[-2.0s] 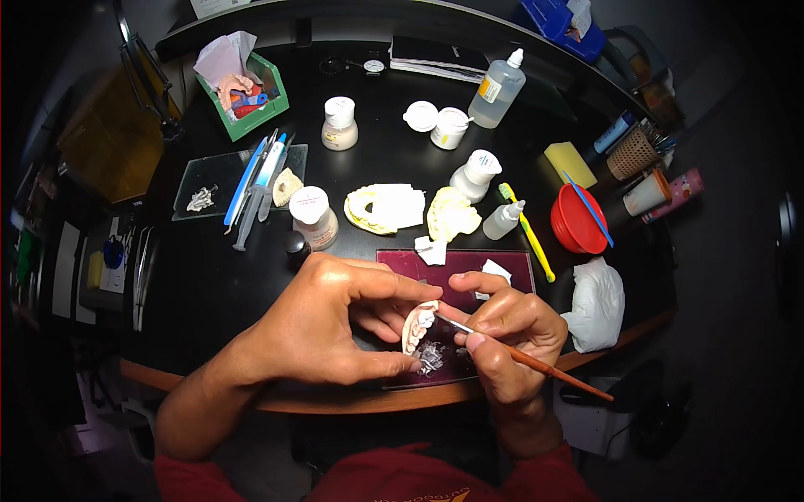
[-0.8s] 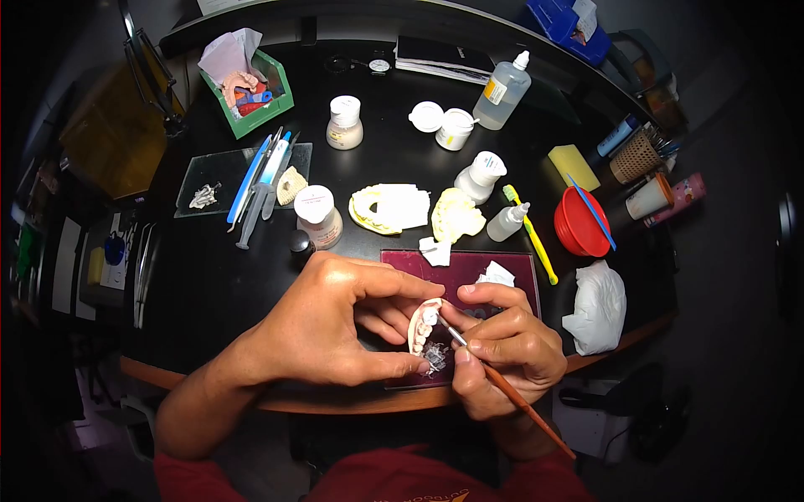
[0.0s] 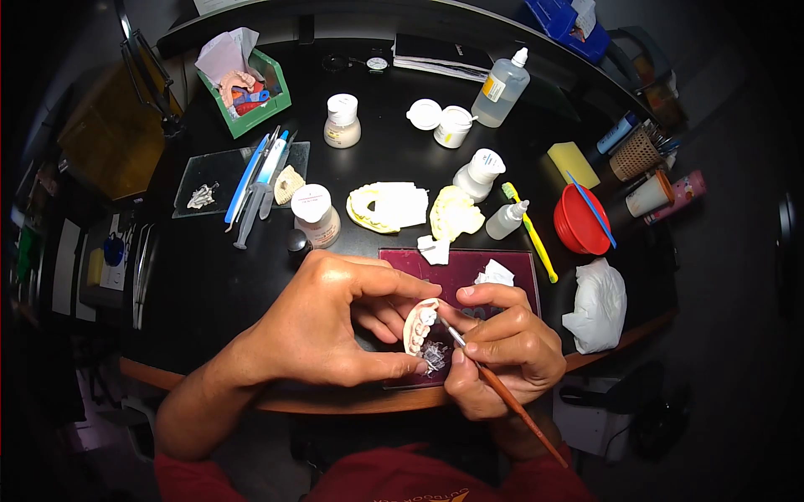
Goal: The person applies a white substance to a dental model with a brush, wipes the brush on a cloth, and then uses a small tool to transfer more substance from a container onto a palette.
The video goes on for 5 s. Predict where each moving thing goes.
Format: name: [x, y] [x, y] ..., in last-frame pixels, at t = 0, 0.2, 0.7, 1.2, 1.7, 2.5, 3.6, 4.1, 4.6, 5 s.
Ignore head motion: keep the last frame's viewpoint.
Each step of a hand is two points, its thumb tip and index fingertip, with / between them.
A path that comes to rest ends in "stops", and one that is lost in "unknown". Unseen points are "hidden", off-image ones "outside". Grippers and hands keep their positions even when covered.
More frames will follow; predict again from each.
right hand: [456, 345]/[467, 346] [444, 349]/[464, 347] [442, 350]/[466, 351] [441, 351]/[463, 354] [442, 354]/[466, 356] [444, 350]/[465, 352] [452, 350]/[470, 346] [443, 349]/[468, 352] stops

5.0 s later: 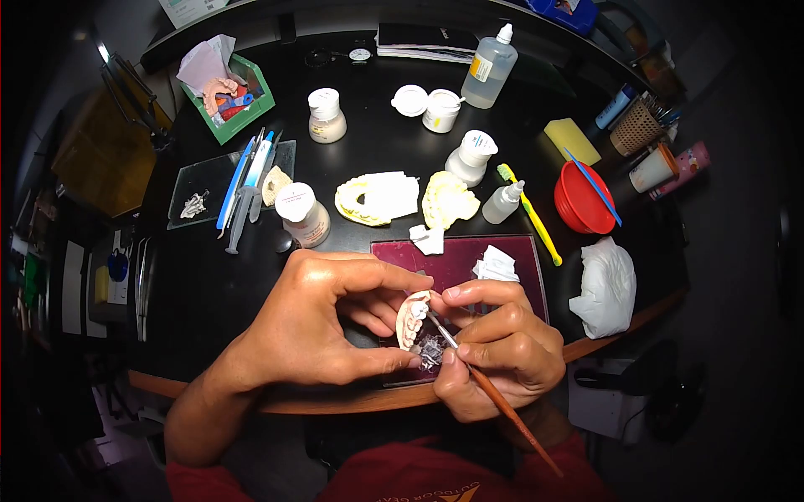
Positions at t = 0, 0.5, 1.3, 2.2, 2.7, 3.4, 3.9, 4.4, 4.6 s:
small dental model with white teeth: [412, 318] [415, 315] [409, 312] [411, 307] [404, 302] [422, 298] [423, 253] [423, 259] [423, 262]
fine brush with reddish-brown wooden handle: [495, 395] [499, 388] [625, 292] [658, 334] [571, 331] [525, 291] [532, 293] [549, 338] [541, 348]
left hand: [412, 361]/[427, 282] [408, 356]/[430, 280] [403, 356]/[429, 279] [402, 346]/[427, 281] [406, 342]/[418, 267] [406, 341]/[399, 297] [399, 271]/[402, 244] [401, 283]/[400, 264] [401, 287]/[401, 267]
right hand: [439, 348]/[464, 351] [447, 340]/[465, 344] [590, 242]/[606, 240] [634, 313]/[640, 309] [507, 327]/[515, 307] [448, 303]/[454, 264] [450, 283]/[469, 246] [488, 302]/[506, 283] [478, 310]/[500, 302]

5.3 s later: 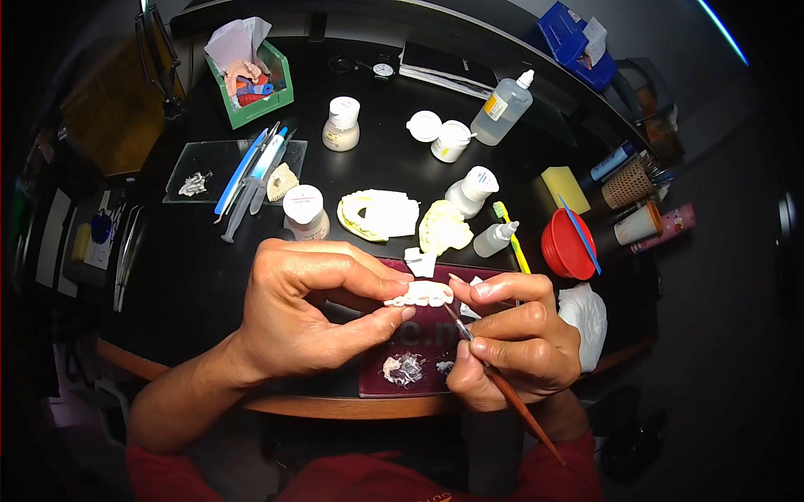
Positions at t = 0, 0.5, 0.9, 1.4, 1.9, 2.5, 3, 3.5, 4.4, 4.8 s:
fine brush with reddish-brown wooden handle: [505, 387] [503, 387] [505, 387] [506, 385] [515, 381] [499, 427] [499, 424] [499, 424] [496, 403] [481, 404]
right hand: [447, 344]/[471, 346] [445, 343]/[470, 345] [448, 342]/[471, 344] [447, 340]/[471, 341] [460, 339]/[481, 339] [461, 392]/[478, 398] [463, 388]/[478, 395] [460, 391]/[477, 395] [453, 358]/[473, 358] [431, 361]/[456, 360]

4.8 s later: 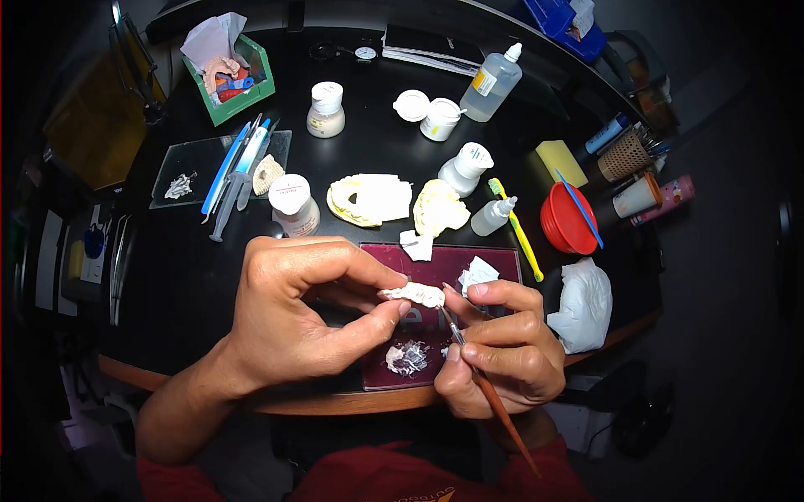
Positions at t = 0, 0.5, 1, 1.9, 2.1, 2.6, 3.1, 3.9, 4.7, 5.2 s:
fine brush with reddish-brown wooden handle: [490, 393] [481, 397] [480, 397] [483, 396] [483, 396] [484, 395] [513, 380] [497, 386] [505, 390] [501, 391]
left hand: [393, 308]/[392, 284] [393, 311]/[393, 288] [392, 308]/[392, 289] [394, 308]/[394, 289] [393, 309]/[393, 290] [394, 309]/[395, 288] [395, 295]/[407, 274] stops
right hand: [435, 349]/[461, 348] [425, 354]/[454, 351] [420, 356]/[452, 351] [438, 348]/[457, 354] [437, 348]/[457, 353] [433, 353]/[458, 353] [453, 346]/[475, 346] [440, 351]/[459, 353] stops

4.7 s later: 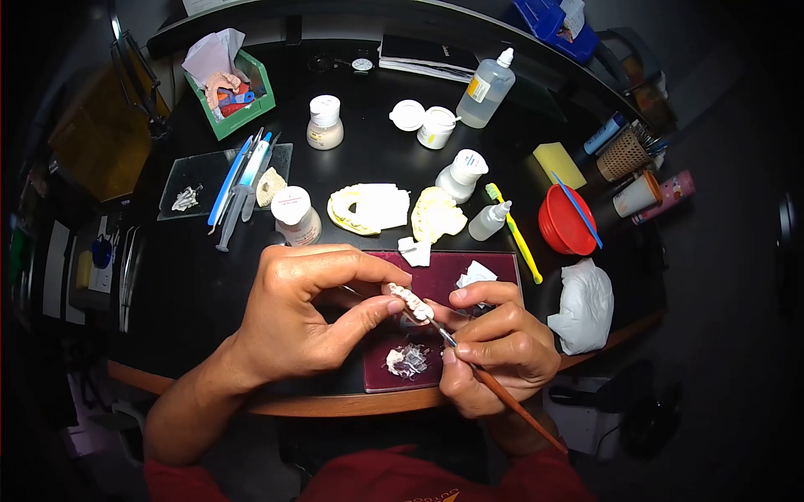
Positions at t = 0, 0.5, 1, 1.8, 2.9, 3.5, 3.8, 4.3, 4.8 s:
small dental model with white teeth: [412, 302] [412, 303] [415, 306] [419, 312] [415, 309] [413, 307] [413, 307] [413, 315] [417, 318]
fine brush with reddish-brown wooden handle: [499, 389] [496, 390] [501, 390] [506, 385] [522, 403] [509, 409] [508, 408] [515, 415] [490, 403]
left hand: [390, 302]/[400, 283] [389, 303]/[401, 281] [396, 317]/[396, 300] [395, 336]/[399, 316] [392, 322]/[382, 314] [388, 320]/[383, 312] [389, 323]/[380, 313] [393, 328]/[380, 323] [401, 337]/[386, 331]
right hand: [438, 346]/[458, 348] [437, 347]/[456, 349] [446, 347]/[465, 347] [448, 343]/[474, 345] [482, 379]/[500, 382] [467, 377]/[485, 381] [466, 377]/[484, 381] [470, 378]/[490, 381] [449, 363]/[473, 357]

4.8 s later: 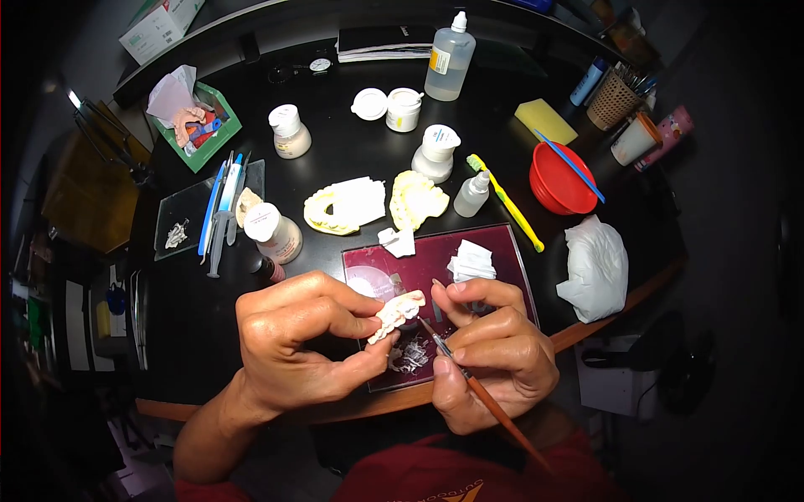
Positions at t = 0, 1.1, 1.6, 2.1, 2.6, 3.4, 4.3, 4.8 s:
small dental model with white teeth: [397, 314] [390, 308] [388, 308] [378, 300] [374, 295] [383, 302] [332, 337] [466, 248]
fine brush with reddish-brown wooden handle: [485, 397] [507, 413] [558, 383] [620, 199] [661, 285] [573, 343] [558, 369] [558, 366]
left hand: [385, 336]/[364, 333] [377, 327]/[357, 327] [373, 321]/[356, 310] [363, 310]/[347, 303] [359, 305]/[345, 296] [367, 319]/[351, 316] [330, 352]/[321, 357] [456, 258]/[449, 249]
right hand: [437, 357]/[458, 350] [472, 372]/[481, 378] [513, 337]/[533, 341] [587, 190]/[592, 194] [640, 266]/[647, 266] [554, 316]/[522, 276] [538, 338]/[544, 335] [540, 339]/[549, 335]

